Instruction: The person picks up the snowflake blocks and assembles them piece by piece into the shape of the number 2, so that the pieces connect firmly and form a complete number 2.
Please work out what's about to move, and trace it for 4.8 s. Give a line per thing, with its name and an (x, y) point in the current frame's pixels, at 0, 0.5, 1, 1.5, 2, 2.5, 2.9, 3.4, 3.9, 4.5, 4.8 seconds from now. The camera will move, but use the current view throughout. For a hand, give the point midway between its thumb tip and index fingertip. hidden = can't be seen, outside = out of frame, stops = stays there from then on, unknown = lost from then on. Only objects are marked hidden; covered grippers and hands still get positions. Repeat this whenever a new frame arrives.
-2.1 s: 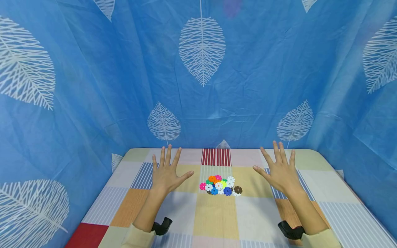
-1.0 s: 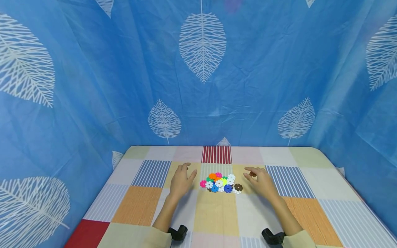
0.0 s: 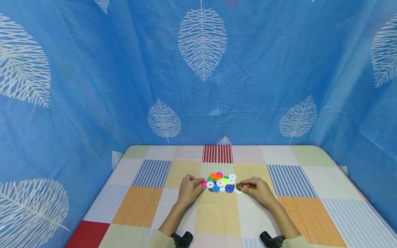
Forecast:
pink snowflake block: (204, 184) (203, 184) (205, 181) (219, 188) (219, 192) (219, 194) (216, 190) (216, 189) (217, 190) (218, 191) (220, 193)
brown snowflake block: (239, 187) (240, 187) (238, 185) (224, 187) (223, 190) (223, 192) (229, 184) (241, 183) stops
left hand: (206, 184) (204, 185) (206, 181) (220, 189) (220, 192) (219, 194) (217, 190) (217, 190) (218, 190) stops
right hand: (242, 187) (243, 187) (242, 186) (228, 186) (226, 192) (226, 195) (232, 186) (241, 181) (230, 189) (227, 191) (226, 193)

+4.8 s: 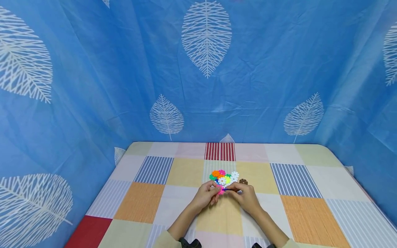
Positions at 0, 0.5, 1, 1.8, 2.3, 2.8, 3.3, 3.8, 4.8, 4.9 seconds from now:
white snowflake block: (222, 181) (222, 181) (222, 181) (222, 181) (224, 184) (224, 185) (223, 187) (223, 186) (232, 181) (232, 181)
right hand: (228, 192) (228, 191) (229, 189) (227, 181) (226, 181) (227, 186) (226, 190) (226, 188) (235, 180) (235, 180)

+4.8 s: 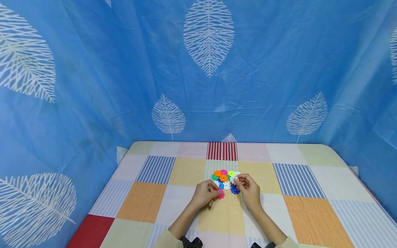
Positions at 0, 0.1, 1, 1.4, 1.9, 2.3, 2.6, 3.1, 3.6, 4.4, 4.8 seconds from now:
pink snowflake block: (221, 195) (221, 195) (221, 195) (221, 195) (221, 195) (221, 195) (221, 195) (219, 197) (231, 181) (226, 184) (226, 185)
white snowflake block: (234, 180) (234, 180) (229, 183) (226, 185) (224, 187) (221, 186) (217, 182) (217, 183) (218, 183) (220, 185) (221, 186)
left hand: (221, 192) (219, 189) (218, 182) (220, 183) (220, 186) (220, 184) (218, 182) (217, 181) (218, 183) stops
right hand: (237, 180) (237, 180) (232, 184) (230, 187) (228, 191) (227, 185) (223, 190) (221, 197) (229, 181) stops

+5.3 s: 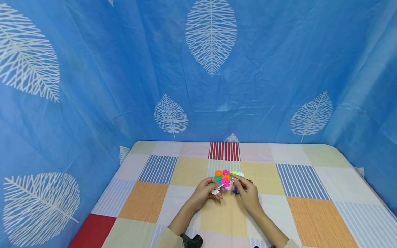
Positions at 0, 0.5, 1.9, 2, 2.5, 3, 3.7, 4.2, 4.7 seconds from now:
brown snowflake block: (249, 182) (248, 182) (227, 184) stops
right hand: (236, 178) (250, 181) (229, 187) stops

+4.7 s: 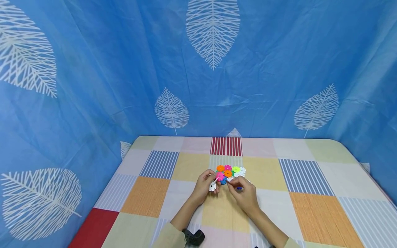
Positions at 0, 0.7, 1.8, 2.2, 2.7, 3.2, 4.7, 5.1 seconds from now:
right hand: (231, 185) (231, 184) (229, 178) (228, 180) (230, 176) (229, 181) (231, 176) (235, 173)

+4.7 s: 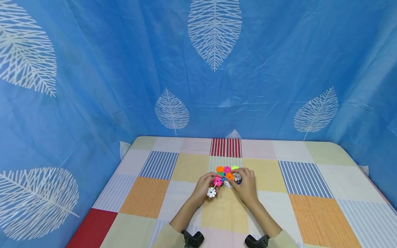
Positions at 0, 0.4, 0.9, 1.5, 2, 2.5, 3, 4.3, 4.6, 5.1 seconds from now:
pink snowflake block: (218, 182) (218, 182) (217, 184) (217, 185) (216, 186) (216, 183) (212, 185) (212, 192) stops
brown snowflake block: hidden hidden hidden hidden hidden (243, 180) (244, 180) (226, 183) stops
white snowflake block: (215, 187) (214, 186) (213, 187) (213, 188) (212, 190) (213, 188) (212, 191) (208, 196) stops
white snowflake block: (212, 193) (211, 192) (210, 194) (209, 195) (208, 196) (211, 194) (211, 198) (205, 204) stops
light blue snowflake block: (223, 179) (223, 178) (222, 180) (222, 182) (221, 183) (220, 179) (216, 179) (216, 186) (217, 185) hidden
orange snowflake block: (230, 176) (233, 175) (231, 179) (229, 181) (227, 182) (225, 175) (221, 174) (221, 183) stops
right hand: (231, 177) (235, 174) (233, 179) (231, 181) (230, 181) (243, 173) (247, 179) (231, 186) stops

